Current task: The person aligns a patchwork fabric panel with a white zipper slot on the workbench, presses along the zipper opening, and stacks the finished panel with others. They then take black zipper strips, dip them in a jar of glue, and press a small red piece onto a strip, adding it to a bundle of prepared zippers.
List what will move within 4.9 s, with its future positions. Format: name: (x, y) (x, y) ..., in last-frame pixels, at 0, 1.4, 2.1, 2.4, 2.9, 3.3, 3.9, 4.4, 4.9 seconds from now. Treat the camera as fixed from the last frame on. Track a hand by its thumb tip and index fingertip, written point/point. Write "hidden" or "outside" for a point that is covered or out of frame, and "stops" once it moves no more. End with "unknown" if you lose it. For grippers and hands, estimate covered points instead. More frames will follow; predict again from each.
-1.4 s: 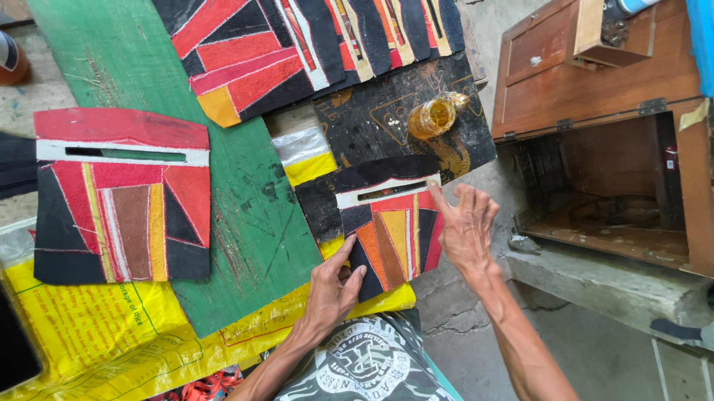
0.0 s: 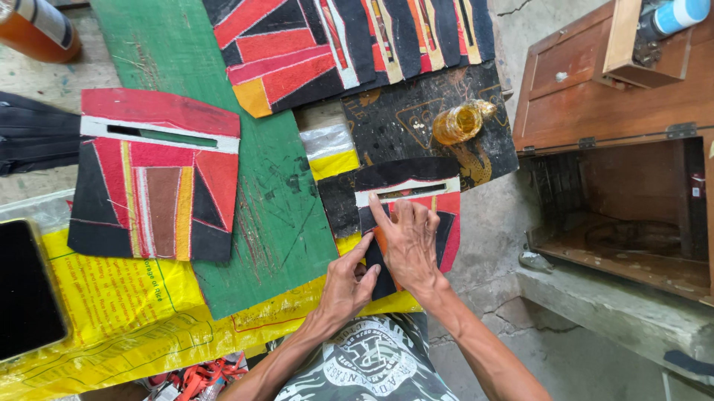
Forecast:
patchwork panel with black top and orange stripe: (411, 221) outside outside outside stops
patchwork panel with red top and brown stripe: (156, 178) (156, 178) (156, 178) (156, 178) (161, 155) (146, 178) (210, 206) (371, 187) (373, 167)
left hand: (376, 268)/(370, 231) outside outside outside (134, 195)/(52, 170) (130, 229)/(115, 213) (149, 225)/(128, 181) (335, 172)/(357, 130) (347, 134)/(356, 96)
right hand: (390, 233)/(374, 196) (401, 143)/(404, 118) (401, 146)/(399, 123) (400, 155)/(401, 128) (263, 187)/(223, 144) (265, 194)/(225, 144) (477, 150)/(468, 122) (459, 146)/(456, 125) (486, 159)/(473, 137)

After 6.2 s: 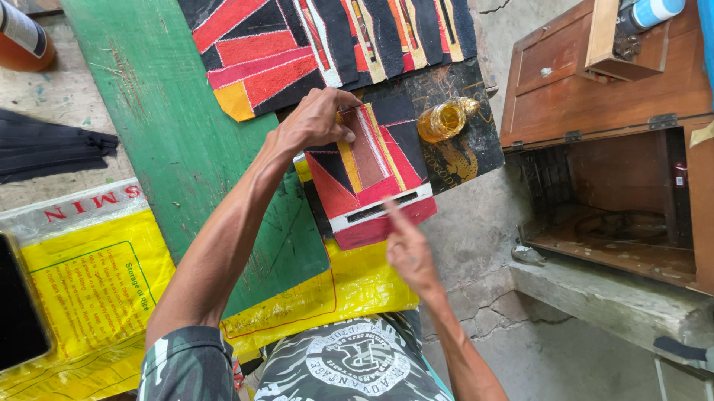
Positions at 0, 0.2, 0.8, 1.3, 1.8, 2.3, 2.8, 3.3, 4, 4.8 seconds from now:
patchwork panel with red top and brown stripe: (368, 173) (371, 171) (371, 171) (372, 171) (371, 172) (371, 172) (371, 172) (371, 172) (370, 174) (334, 160)
left hand: (351, 141)/(357, 102) (352, 142)/(357, 101) (352, 139)/(358, 100) (352, 141)/(359, 103) (352, 141)/(359, 102) (353, 140)/(360, 101) (353, 141)/(360, 103) (353, 140)/(360, 101) (349, 141)/(355, 114) (297, 194)/(247, 152)
right hand: (400, 245)/(395, 195) (410, 240)/(406, 191) (387, 247)/(365, 206) (378, 258)/(347, 216) (401, 238)/(381, 203) (374, 257)/(348, 220) (373, 256)/(350, 218) (375, 250)/(349, 215) (458, 198)/(448, 174) (452, 149)/(451, 126)

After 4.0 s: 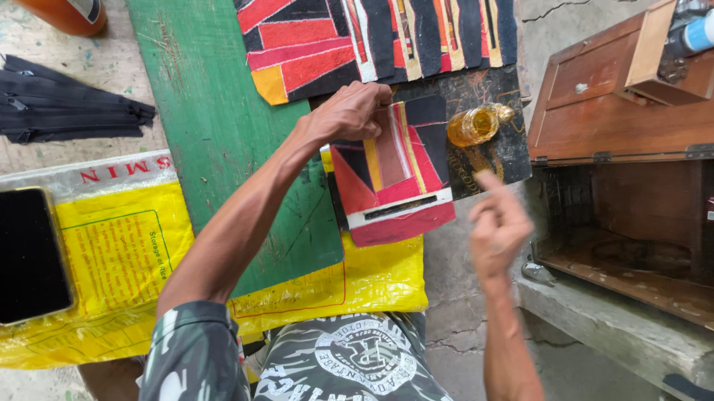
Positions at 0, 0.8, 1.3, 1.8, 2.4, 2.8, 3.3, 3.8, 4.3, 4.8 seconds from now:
patchwork panel with red top and brown stripe: (392, 170) (358, 152) (401, 188) (405, 219) stops
left hand: (374, 135)/(383, 108) (318, 181)/(274, 134) (351, 242)/(351, 193) (372, 279)/(372, 246) (367, 272)/(371, 247) stops
right hand: (479, 204)/(472, 178) (478, 154)/(480, 131) (501, 165)/(502, 129) (442, 228)/(459, 180) (429, 233)/(442, 178) (427, 224)/(445, 177) (430, 225)/(444, 175) (422, 223)/(425, 173) (389, 241)/(371, 189) (389, 239)/(373, 193)

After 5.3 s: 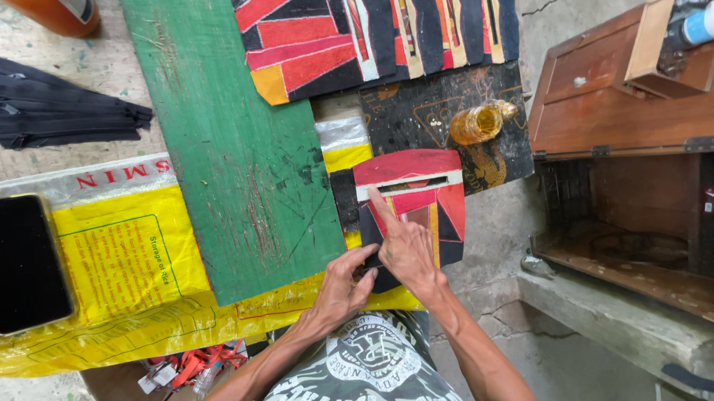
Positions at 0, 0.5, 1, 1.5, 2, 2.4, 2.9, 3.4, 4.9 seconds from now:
right hand: (392, 241)/(376, 189) (394, 234)/(382, 186) (393, 242)/(374, 192) (455, 217)/(454, 178) (457, 215)/(455, 175) (459, 222)/(456, 178) (455, 218)/(445, 175) (393, 227)/(377, 185) (397, 226)/(370, 184)

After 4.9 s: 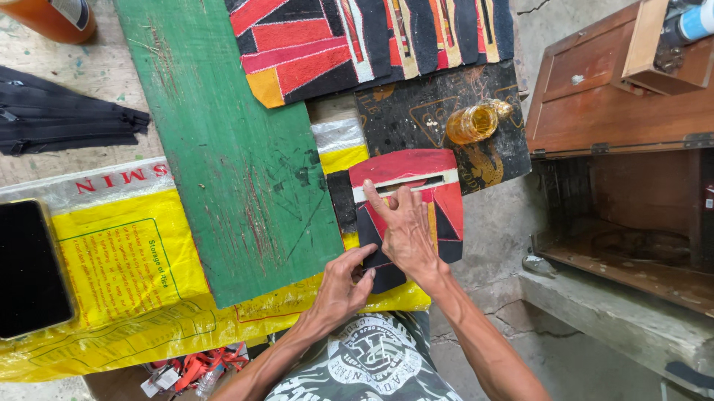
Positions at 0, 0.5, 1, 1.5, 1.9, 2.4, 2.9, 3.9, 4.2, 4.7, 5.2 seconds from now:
patchwork panel with red top and brown stripe: (406, 216) (411, 213) (411, 206) (366, 168) outside outside outside stops
bundle of black zippers: (67, 115) (67, 115) (67, 115) (67, 115) (67, 115) (67, 115) (67, 115) (220, 142) (276, 165) (250, 171) (250, 171)
left hand: (371, 274)/(373, 246) (372, 266)/(373, 240) (373, 260)/(369, 234) (323, 187)/(310, 171) outside outside outside (224, 158)/(221, 127) (264, 167)/(244, 108) (309, 190)/(292, 142) (414, 202)/(406, 213)
right hand: (394, 226)/(367, 185) (394, 218)/(372, 186) (395, 217)/(374, 192) (432, 185)/(430, 154) (412, 163)/(411, 138) (402, 155)/(398, 132) (401, 155)/(395, 133) (406, 186)/(400, 161) (391, 189)/(392, 161) (339, 167)/(356, 120) (483, 215)/(511, 195)

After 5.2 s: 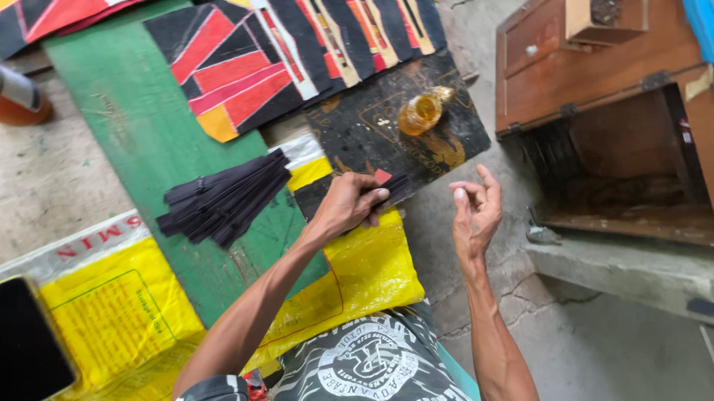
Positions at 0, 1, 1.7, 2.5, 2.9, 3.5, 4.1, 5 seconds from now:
single black zipper strip: (385, 192) (388, 197) (377, 203) (373, 207) (371, 208) (369, 207) (368, 207) (378, 196)
left hand: (386, 191)/(382, 204) (378, 212)/(374, 207) (360, 220)/(348, 198) (357, 220)/(347, 200) (347, 212)/(337, 193) (349, 220)/(343, 201) (351, 219)/(342, 199) (348, 211)/(343, 182)
right hand: (456, 190)/(477, 165) (431, 211)/(437, 176) (392, 201)/(431, 174) (370, 212)/(424, 174) (362, 220)/(413, 173) (357, 213)/(411, 172) (360, 220)/(415, 176) (418, 139)/(442, 72)

